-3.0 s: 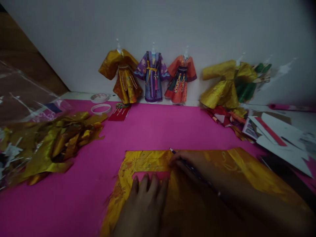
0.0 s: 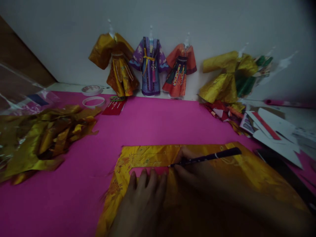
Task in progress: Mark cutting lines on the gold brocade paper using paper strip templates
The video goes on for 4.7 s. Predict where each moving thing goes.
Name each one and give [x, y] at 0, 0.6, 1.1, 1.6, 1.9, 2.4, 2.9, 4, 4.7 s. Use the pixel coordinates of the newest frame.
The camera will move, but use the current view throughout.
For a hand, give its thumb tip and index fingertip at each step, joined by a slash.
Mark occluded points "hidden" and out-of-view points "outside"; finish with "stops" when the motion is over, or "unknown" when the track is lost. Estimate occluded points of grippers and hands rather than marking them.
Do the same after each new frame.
dark blue dotted pen: [205, 158] [206, 157] [205, 158] [205, 158] [205, 158] [205, 158] [205, 158] [204, 158] [197, 198]
left hand: [164, 205]/[163, 178] [168, 208]/[163, 178] [160, 203]/[163, 177] [165, 205]/[163, 178] [159, 202]/[162, 178] [161, 204]/[162, 179] [160, 206]/[162, 179] [162, 206]/[162, 178] [169, 212]/[163, 176]
right hand: [178, 167]/[179, 168] [179, 166]/[180, 167] [178, 167]/[180, 168] [178, 166]/[179, 168] [179, 167]/[179, 168] [179, 168]/[179, 170] [179, 171]/[179, 172] [179, 173]/[179, 173] [176, 181]/[173, 183]

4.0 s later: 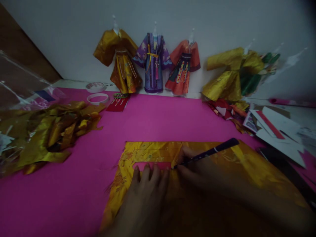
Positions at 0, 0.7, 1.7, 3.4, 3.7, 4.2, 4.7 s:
dark blue dotted pen: [206, 154] [198, 192] [193, 194] [185, 191] [188, 199] [184, 207] [177, 191]
left hand: [164, 199]/[164, 173] [170, 205]/[165, 171] [166, 203]/[159, 178] [154, 194]/[157, 183] [160, 184]/[153, 178] [167, 109]/[164, 110] [150, 192]/[150, 201]
right hand: [180, 167]/[181, 168] [178, 175]/[174, 177] [178, 174]/[174, 177] [177, 181]/[170, 185] [177, 178]/[170, 181] [173, 178]/[170, 181] [170, 187]/[165, 186]

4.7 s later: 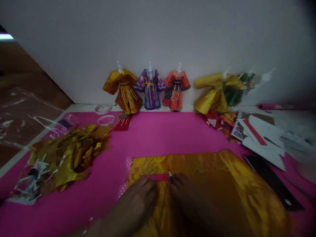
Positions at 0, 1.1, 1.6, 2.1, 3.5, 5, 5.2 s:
dark blue dotted pen: [178, 197] [182, 198] [184, 200] hidden [187, 206] [180, 180] [172, 177]
left hand: [156, 200]/[157, 207] [154, 204]/[164, 191] [153, 203]/[164, 188] [159, 200]/[162, 186] [152, 193]/[159, 182] [157, 197]/[159, 181] [151, 198]/[158, 186]

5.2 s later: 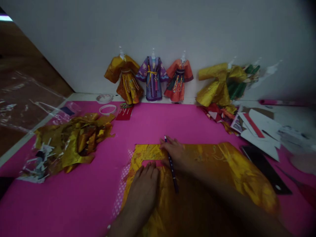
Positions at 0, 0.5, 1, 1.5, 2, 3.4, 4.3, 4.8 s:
dark blue dotted pen: [171, 163] [165, 160] [166, 161] [165, 160] [165, 163] [117, 194] [130, 186] [133, 186]
left hand: [151, 181]/[157, 171] [149, 179]/[157, 171] [151, 164]/[157, 166] [164, 159]/[166, 162] [164, 158]/[165, 159] [124, 190]/[127, 178] [130, 180]/[132, 183] [135, 179]/[136, 183]
right hand: [163, 161]/[158, 147] [154, 162]/[154, 147] [157, 159]/[156, 145] [160, 153]/[157, 145] [162, 152]/[156, 141] [157, 163]/[151, 165] stops

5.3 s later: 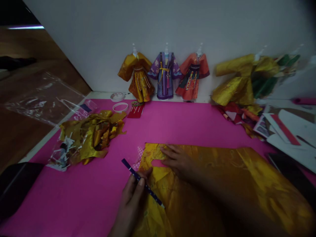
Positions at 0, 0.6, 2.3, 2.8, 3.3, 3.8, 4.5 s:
dark blue dotted pen: [143, 184] [143, 183] [154, 176] [153, 175] [152, 173] [123, 164] [115, 169]
left hand: [145, 178]/[145, 181] [145, 178]/[145, 179] [159, 163]/[160, 173] [158, 162]/[160, 173] [157, 159]/[157, 170] [130, 160]/[127, 161] [127, 168]/[121, 165]
right hand: [168, 163]/[160, 162] [168, 163]/[160, 161] [176, 161]/[167, 152] [169, 157]/[161, 156] [162, 157]/[154, 158] [166, 160]/[158, 162] [166, 161]/[157, 162]

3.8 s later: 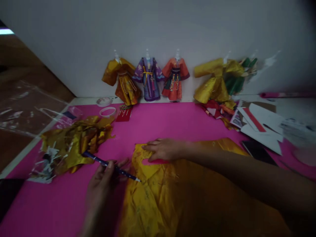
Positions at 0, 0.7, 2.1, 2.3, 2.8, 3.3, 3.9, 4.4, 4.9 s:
dark blue dotted pen: [112, 167] [104, 173] [110, 169] [111, 170] [110, 169] [111, 169] [110, 168] stops
left hand: [118, 162]/[116, 164] [116, 170]/[111, 169] [122, 167]/[116, 168] [122, 166]/[115, 167] [121, 166]/[116, 167] [122, 166]/[116, 167] [121, 165]/[115, 166] stops

